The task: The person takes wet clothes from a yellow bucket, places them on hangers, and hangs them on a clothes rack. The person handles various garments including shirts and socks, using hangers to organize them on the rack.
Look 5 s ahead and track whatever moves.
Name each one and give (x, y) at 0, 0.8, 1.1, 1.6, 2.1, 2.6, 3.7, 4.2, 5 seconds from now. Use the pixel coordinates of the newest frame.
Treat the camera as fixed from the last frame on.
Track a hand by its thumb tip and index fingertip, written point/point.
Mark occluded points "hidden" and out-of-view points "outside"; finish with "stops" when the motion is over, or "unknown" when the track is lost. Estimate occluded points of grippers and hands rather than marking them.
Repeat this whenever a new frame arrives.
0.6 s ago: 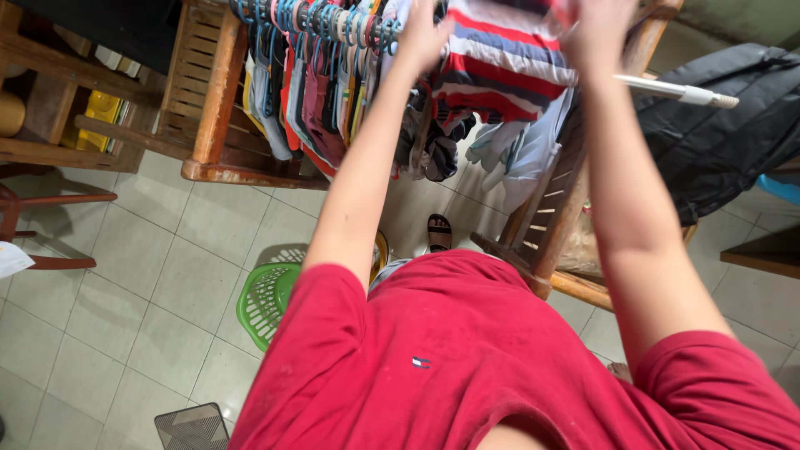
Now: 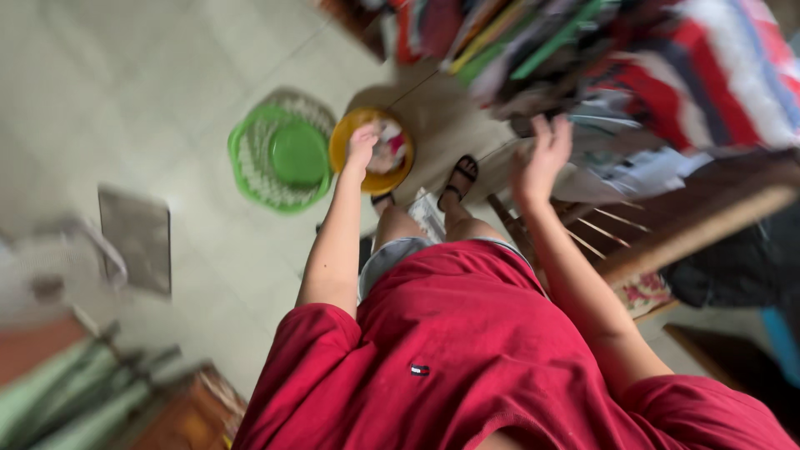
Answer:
yellow bucket: (371, 150) (379, 179) (373, 176) (365, 173) (354, 172) (338, 166) (461, 213) stops
light blue patterned garment: hidden hidden hidden hidden hidden hidden (403, 204) (483, 235) (594, 198)
white garment: hidden hidden hidden hidden hidden (354, 187) (425, 204) (443, 228) (535, 203)
left hand: (382, 133)/(377, 119) (380, 219)/(373, 214) (372, 211)/(365, 205) (373, 210)/(366, 205) (373, 204)/(370, 195) (359, 198)/(356, 199) (394, 196)/(393, 192) (469, 207)/(463, 196) (578, 159)/(592, 153)
right hand: (520, 152)/(541, 118) (399, 188)/(401, 186) (392, 184)/(394, 179) (393, 172)/(395, 160) (393, 211)/(393, 210) (390, 189)/(393, 187) (421, 216)/(422, 183) (508, 215)/(507, 202) (616, 176)/(640, 173)

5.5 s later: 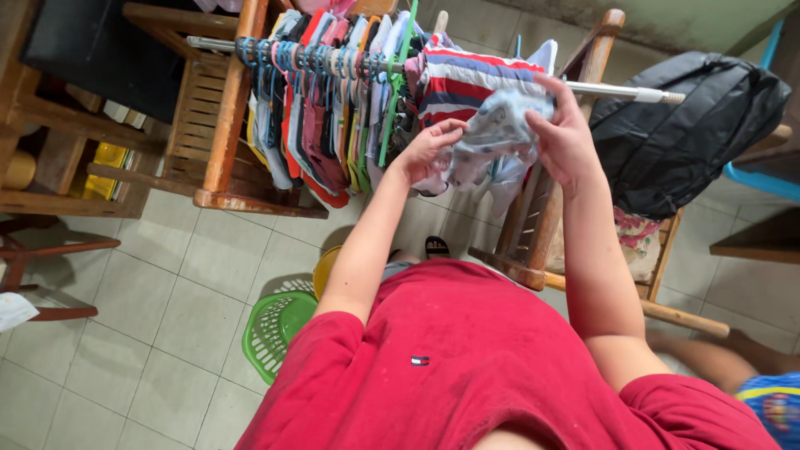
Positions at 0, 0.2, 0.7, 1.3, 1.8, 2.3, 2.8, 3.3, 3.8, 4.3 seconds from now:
light blue patterned garment: (498, 131) (506, 127) (532, 110) (499, 53) (490, 50) (490, 50) (490, 50) hidden hidden hidden
white garment: (434, 179) (433, 169) (458, 173) (407, 94) (424, 138) (489, 139) (485, 105) (471, 82) (491, 85) (491, 85)
left hand: (456, 130)/(467, 127) (441, 128)/(456, 129) (471, 120)/(493, 116) (448, 16)/outside (470, 108)/(500, 81) (423, 133)/(417, 120) (429, 63)/(424, 56) (426, 112)/(425, 74) (420, 163)/(393, 117) (414, 167)/(397, 116)
right hand: (532, 108)/(534, 77) (518, 106)/(524, 74) (571, 96)/(610, 19) (561, 17)/(566, 15) (475, 129)/(486, 70) (547, 158)/(558, 135) (558, 72)/(565, 57) (512, 111)/(542, 78) (502, 161)/(532, 132) (497, 155)/(528, 125)

